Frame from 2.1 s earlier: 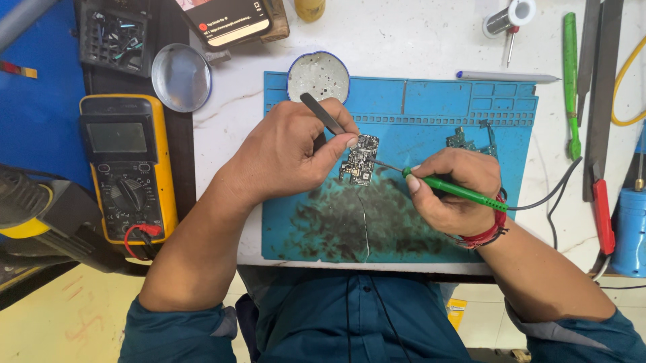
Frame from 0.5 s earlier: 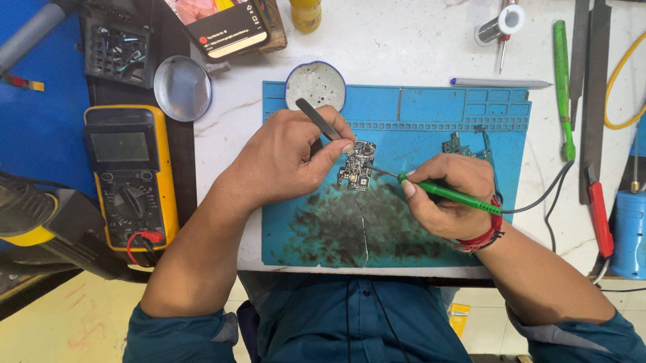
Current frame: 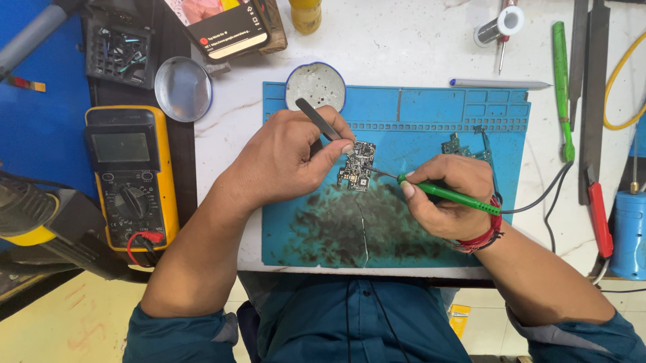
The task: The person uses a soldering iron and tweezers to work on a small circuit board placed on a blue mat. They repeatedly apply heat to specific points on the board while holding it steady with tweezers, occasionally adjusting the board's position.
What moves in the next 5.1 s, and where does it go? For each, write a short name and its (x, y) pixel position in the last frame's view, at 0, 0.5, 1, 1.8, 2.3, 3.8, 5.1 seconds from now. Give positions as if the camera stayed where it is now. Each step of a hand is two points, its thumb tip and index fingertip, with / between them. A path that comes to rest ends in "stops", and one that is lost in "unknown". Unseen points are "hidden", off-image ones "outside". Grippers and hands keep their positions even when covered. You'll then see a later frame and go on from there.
green soldering iron: (441, 192) (440, 192) (442, 191) (441, 192) (445, 192) (442, 194) (433, 177)
right hand: (406, 183)/(415, 182) (406, 183)/(414, 181) (406, 183)/(413, 181) (406, 183)/(415, 182) (412, 180)/(422, 177) (408, 182)/(418, 181) (403, 181)/(411, 155)

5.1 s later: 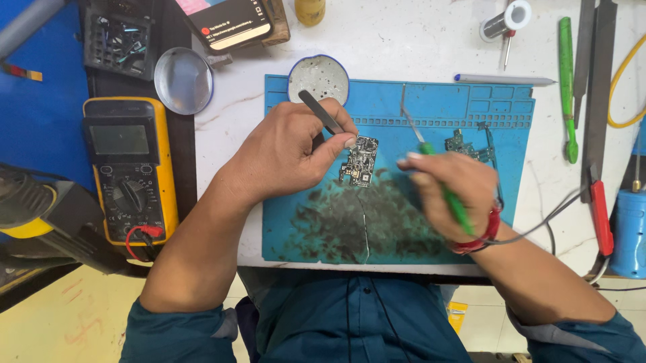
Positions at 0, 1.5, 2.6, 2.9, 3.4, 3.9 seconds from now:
green soldering iron: (438, 173) (454, 179) (447, 177) stops
right hand: (407, 177)/(416, 151) (425, 167)/(432, 165) (418, 166)/(424, 163) stops

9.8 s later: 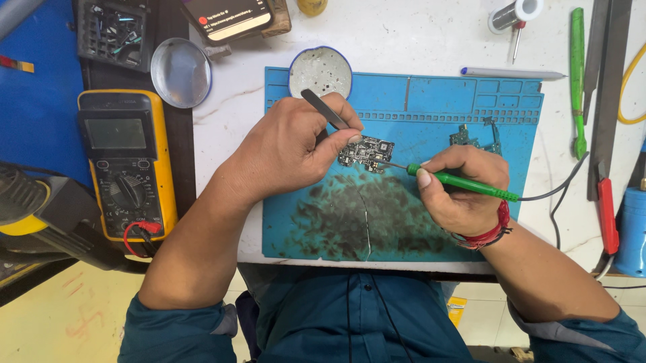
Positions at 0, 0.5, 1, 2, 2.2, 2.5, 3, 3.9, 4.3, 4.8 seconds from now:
green soldering iron: (452, 180) (455, 178) (453, 178) (427, 152) (418, 165) (420, 165) (440, 171) (447, 181) stops
right hand: (424, 169)/(429, 168) (424, 166)/(431, 166) (424, 165)/(430, 164) (408, 165)/(409, 137) (391, 178)/(396, 148) (395, 176)/(395, 151) (423, 170)/(423, 144) (416, 170)/(421, 170) stops

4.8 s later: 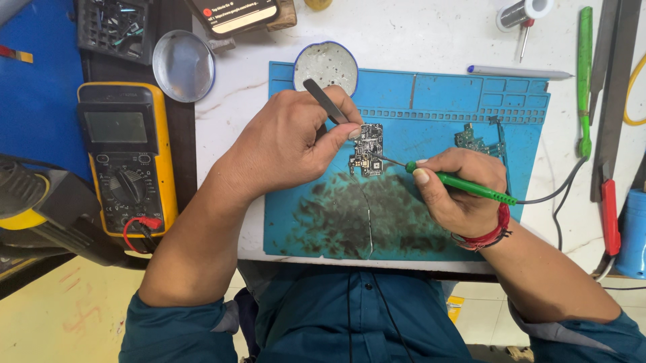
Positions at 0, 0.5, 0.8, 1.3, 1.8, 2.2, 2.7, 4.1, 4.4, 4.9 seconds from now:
green soldering iron: (451, 179) (451, 179) (451, 179) (451, 180) (453, 180) (452, 179) (450, 180) (460, 166) (460, 173) (457, 173)
right hand: (419, 167)/(423, 168) (419, 167)/(423, 167) (420, 167)/(424, 167) (420, 167)/(423, 166) (420, 168)/(425, 166) (419, 167)/(424, 166) (419, 168)/(423, 166) (429, 159)/(427, 158) stops

